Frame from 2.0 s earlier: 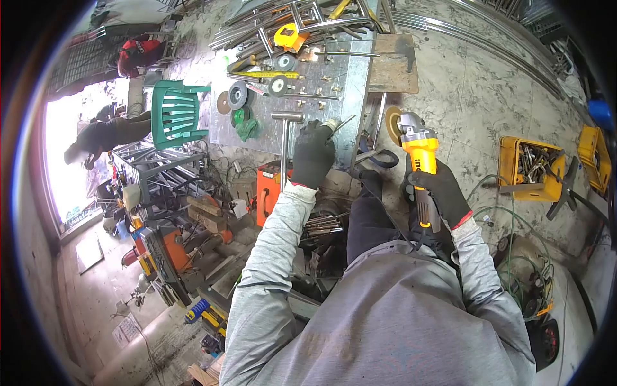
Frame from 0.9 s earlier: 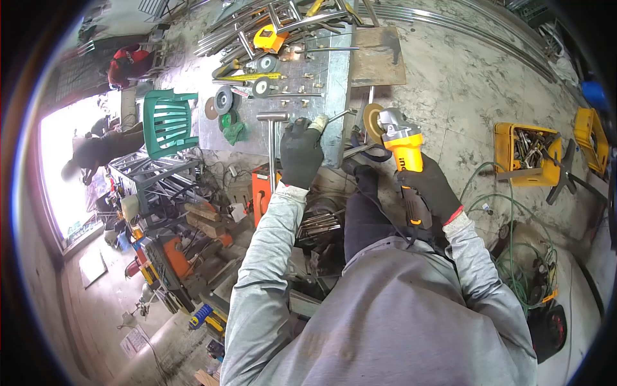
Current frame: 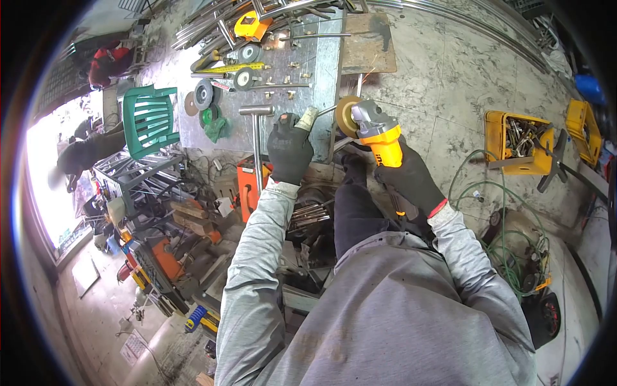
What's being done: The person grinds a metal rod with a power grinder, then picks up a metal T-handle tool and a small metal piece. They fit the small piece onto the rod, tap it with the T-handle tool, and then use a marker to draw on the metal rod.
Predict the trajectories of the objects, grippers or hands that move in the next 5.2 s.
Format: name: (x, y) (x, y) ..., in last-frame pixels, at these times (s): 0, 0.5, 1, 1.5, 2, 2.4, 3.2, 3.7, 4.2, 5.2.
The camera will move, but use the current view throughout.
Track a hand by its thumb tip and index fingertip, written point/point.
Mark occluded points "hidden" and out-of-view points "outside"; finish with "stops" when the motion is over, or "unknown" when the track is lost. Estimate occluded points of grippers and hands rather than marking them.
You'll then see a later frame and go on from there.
yellow angle grinder: (387, 151) (395, 150) (384, 149) (384, 152) (384, 151) (390, 151) (383, 151) (383, 153) (391, 153) (435, 143)
thin metal rod: (322, 112) (324, 116) (321, 113) (321, 112) (321, 111) (323, 112) (321, 112) (322, 112) (322, 112) (298, 124)
metal T-handle tool: (256, 134) (256, 134) (256, 134) (256, 134) (256, 134) (256, 134) (256, 134) (256, 134) (256, 134) (246, 115)
left hand: (301, 132)/(311, 110) (301, 138)/(312, 115) (301, 132)/(311, 111) (300, 133)/(311, 111) (303, 136)/(311, 111) (304, 137)/(311, 111) (303, 132)/(311, 111) (301, 135)/(310, 111) (301, 132)/(309, 112) (241, 126)/(236, 120)
right hand: (377, 171)/(380, 151) (382, 171)/(388, 149) (375, 169)/(377, 147) (374, 173)/(379, 154) (373, 173)/(378, 151) (379, 171)/(384, 149) (374, 172)/(377, 150) (373, 175)/(377, 152) (381, 171)/(384, 152) (423, 157)/(426, 150)

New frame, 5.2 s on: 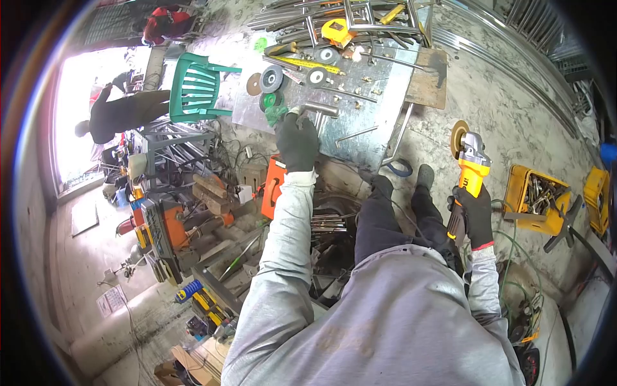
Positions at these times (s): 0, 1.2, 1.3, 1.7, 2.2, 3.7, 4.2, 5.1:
yellow angle grinder: (470, 179) (488, 189) (488, 192) (488, 193) (485, 190) (471, 187) (460, 178) (514, 203)
thin metal rod: (357, 133) (357, 133) (357, 133) (357, 133) (366, 134) (335, 131) stops
metal T-handle tool: (314, 110) (337, 97) (340, 96) (338, 98) (315, 127) stops
small metal piece: hidden hidden hidden hidden hidden (383, 128) (395, 121) hidden
left hand: (308, 119)/(303, 112) (340, 112)/(343, 98) (343, 111)/(345, 99) (352, 117)/(348, 108) (366, 137)/(359, 128) (378, 131)/(377, 118) (394, 124)/(390, 117) (465, 223)/(465, 208)
right hand: (458, 190)/(461, 184) (475, 198)/(476, 193) (475, 200)/(476, 194) (476, 202)/(478, 195) (473, 199)/(475, 192) (460, 198)/(461, 185) (448, 191)/(451, 178) (510, 203)/(503, 195)

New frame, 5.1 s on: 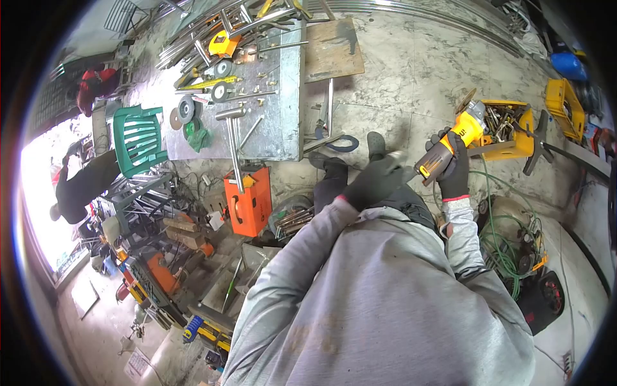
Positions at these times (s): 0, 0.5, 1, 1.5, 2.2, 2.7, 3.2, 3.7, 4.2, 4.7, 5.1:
yellow angle grinder: (459, 136) (472, 155) (450, 126) (451, 131) (453, 125) (464, 112) (443, 115) (405, 107) (420, 136) (428, 158) (428, 159)
left hand: (405, 175)/(402, 160) (431, 184)/(428, 180) (384, 114)/(376, 108) (394, 106)/(387, 103) (403, 116)/(397, 116) (301, 109)/(299, 117) (267, 127)/(265, 140) (366, 183)/(361, 166) (296, 145)/(290, 132) (269, 129)/(269, 119) (274, 129)/(273, 121)
right hand: (454, 137)/(444, 132) (465, 155)/(457, 152) (443, 126)/(442, 126) (444, 130)/(444, 132) (447, 124)/(446, 125) (458, 117)/(454, 115) (433, 121)/(430, 115) (399, 109)/(391, 99) (410, 144)/(406, 130) (415, 166)/(411, 158) (415, 166)/(413, 157)

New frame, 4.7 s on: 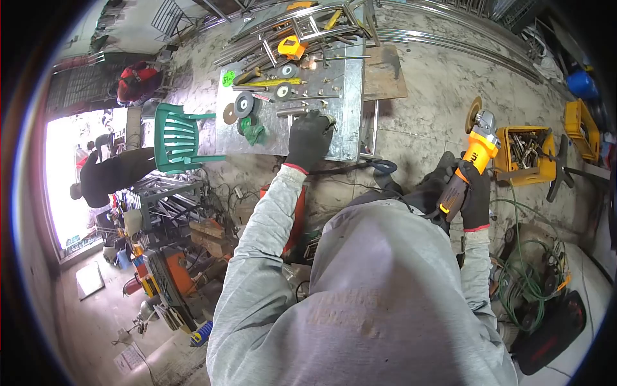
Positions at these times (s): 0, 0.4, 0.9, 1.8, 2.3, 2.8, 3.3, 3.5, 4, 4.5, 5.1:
yellow angle grinder: (475, 158) (476, 159) (462, 151) (430, 147) (404, 153) (403, 153) stops
left hand: (331, 129)/(332, 120) (336, 129)/(335, 121) (349, 118)/(344, 115) (354, 113)/(350, 108) stops
right hand: (466, 164)/(461, 160) (466, 164)/(462, 159) (452, 157)/(451, 152) (421, 160)/(424, 152) (396, 169)/(398, 152) (392, 168)/(397, 152) (389, 169)/(391, 150) stops

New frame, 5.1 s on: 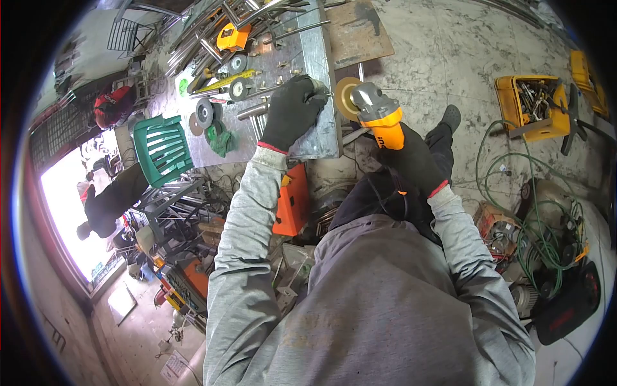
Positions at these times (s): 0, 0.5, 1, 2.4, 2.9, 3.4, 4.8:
yellow angle grinder: (389, 134) (383, 136) (393, 137) (408, 134) (439, 116) (381, 116) (191, 171)
left hand: (322, 97)/(319, 91) (322, 97)/(318, 91) (324, 101)/(318, 97) (317, 102)/(309, 97) (285, 132)/(279, 136) (381, 190)/(387, 173) (207, 177)/(201, 178)
right hand: (379, 156)/(379, 129) (376, 157)/(374, 131) (383, 159)/(385, 132) (394, 151)/(398, 128) (423, 127)/(426, 118) (368, 129)/(368, 116) (453, 166)/(456, 167)

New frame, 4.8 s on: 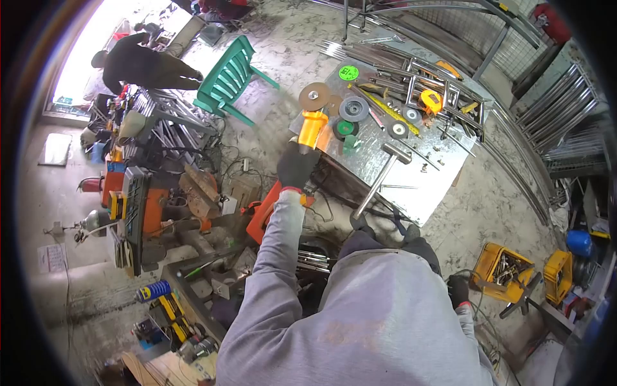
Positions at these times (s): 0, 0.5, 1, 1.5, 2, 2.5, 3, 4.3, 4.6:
yellow angle grinder: (310, 133) (323, 116) stops
thin metal rod: (398, 186) (398, 186) (398, 186) (398, 186) (409, 188) (416, 178) stops
left hand: (316, 152)/(302, 145) (329, 134)/(313, 129) (325, 137)/(301, 126) (396, 212)/(390, 202) (407, 192)/(406, 182) (412, 184)/(408, 179) stops
right hand: (450, 277)/(450, 279) (442, 285)/(445, 286) (452, 182)/(452, 172) (425, 174)/(422, 172) (438, 179)/(436, 175) (437, 184)/(435, 178) (435, 183)/(433, 175) (429, 178)/(432, 173) (430, 178)/(431, 173)

